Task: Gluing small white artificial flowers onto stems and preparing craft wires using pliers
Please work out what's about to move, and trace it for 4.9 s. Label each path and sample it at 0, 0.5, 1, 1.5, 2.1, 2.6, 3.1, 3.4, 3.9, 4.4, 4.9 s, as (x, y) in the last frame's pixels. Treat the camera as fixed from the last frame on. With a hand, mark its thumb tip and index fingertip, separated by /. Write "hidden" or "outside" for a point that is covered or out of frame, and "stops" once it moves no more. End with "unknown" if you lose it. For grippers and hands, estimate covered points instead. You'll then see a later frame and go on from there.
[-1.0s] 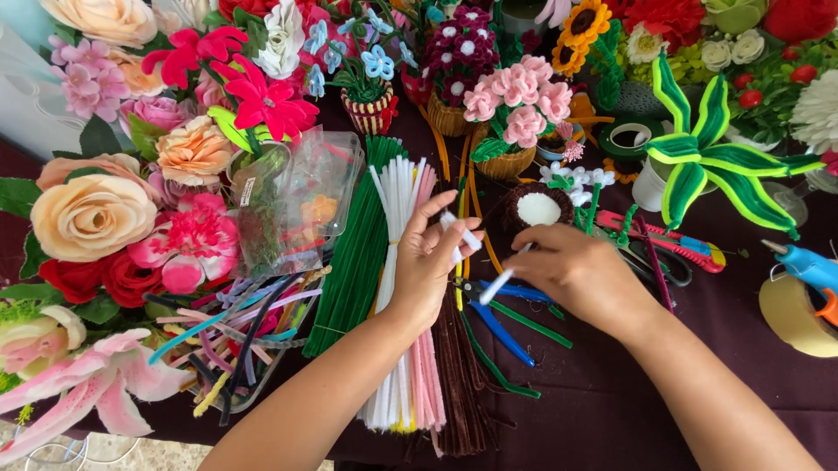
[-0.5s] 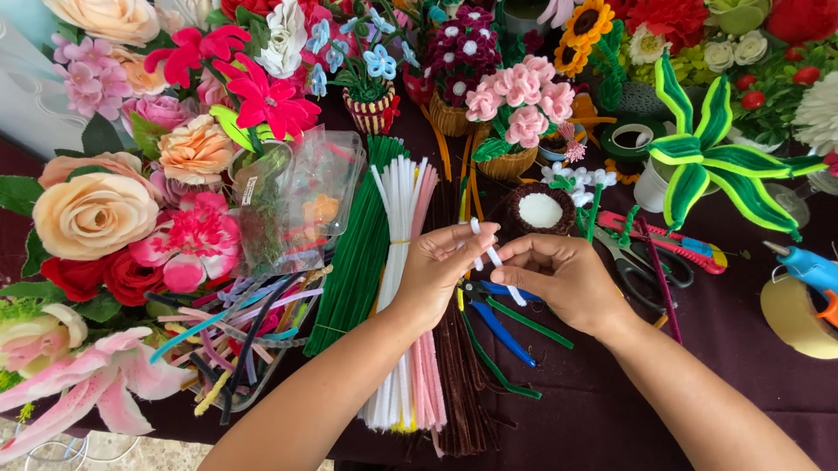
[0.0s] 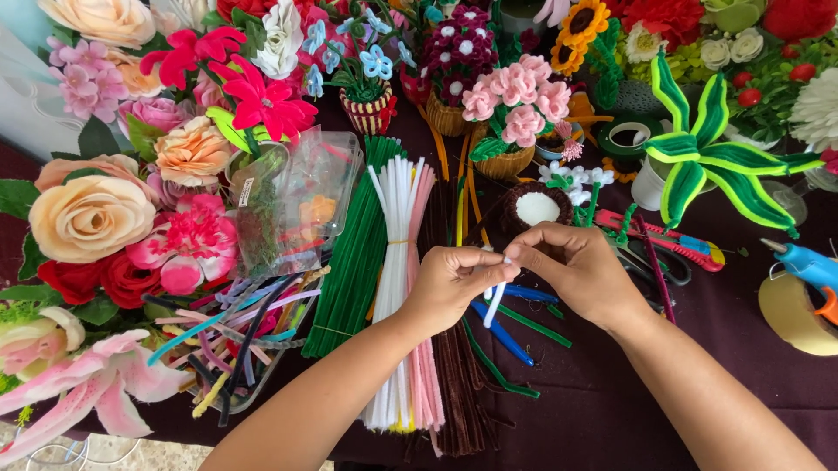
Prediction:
short white pipe cleaner: (498, 293) (493, 276) (486, 274) (485, 245) (491, 241) (505, 268) (507, 277) (486, 246) (485, 243) (482, 242) (486, 251)
folded white pipe cleaner: (474, 271) (473, 279) (467, 272) (470, 271) (473, 273) (484, 289) (482, 295) (467, 268) (467, 270) (463, 264) (471, 270)
left hand: (517, 269)/(519, 258) (500, 250)/(503, 245) (490, 238)/(492, 229) (493, 238)/(490, 225) (492, 242)/(493, 229) (508, 265)/(508, 250) (511, 266)/(513, 258) (487, 236)/(491, 228) (486, 237)/(489, 226) (482, 232)/(483, 220) (490, 237)/(495, 230)
right hand: (506, 249)/(503, 258) (510, 238)/(513, 241) (501, 277)/(482, 276) (492, 265)/(490, 263) (493, 263)/(495, 262) (506, 242)/(506, 240) (514, 253)/(505, 255) (508, 245)/(491, 265) (491, 259)/(482, 269) (494, 250)/(478, 263) (509, 243)/(502, 229)

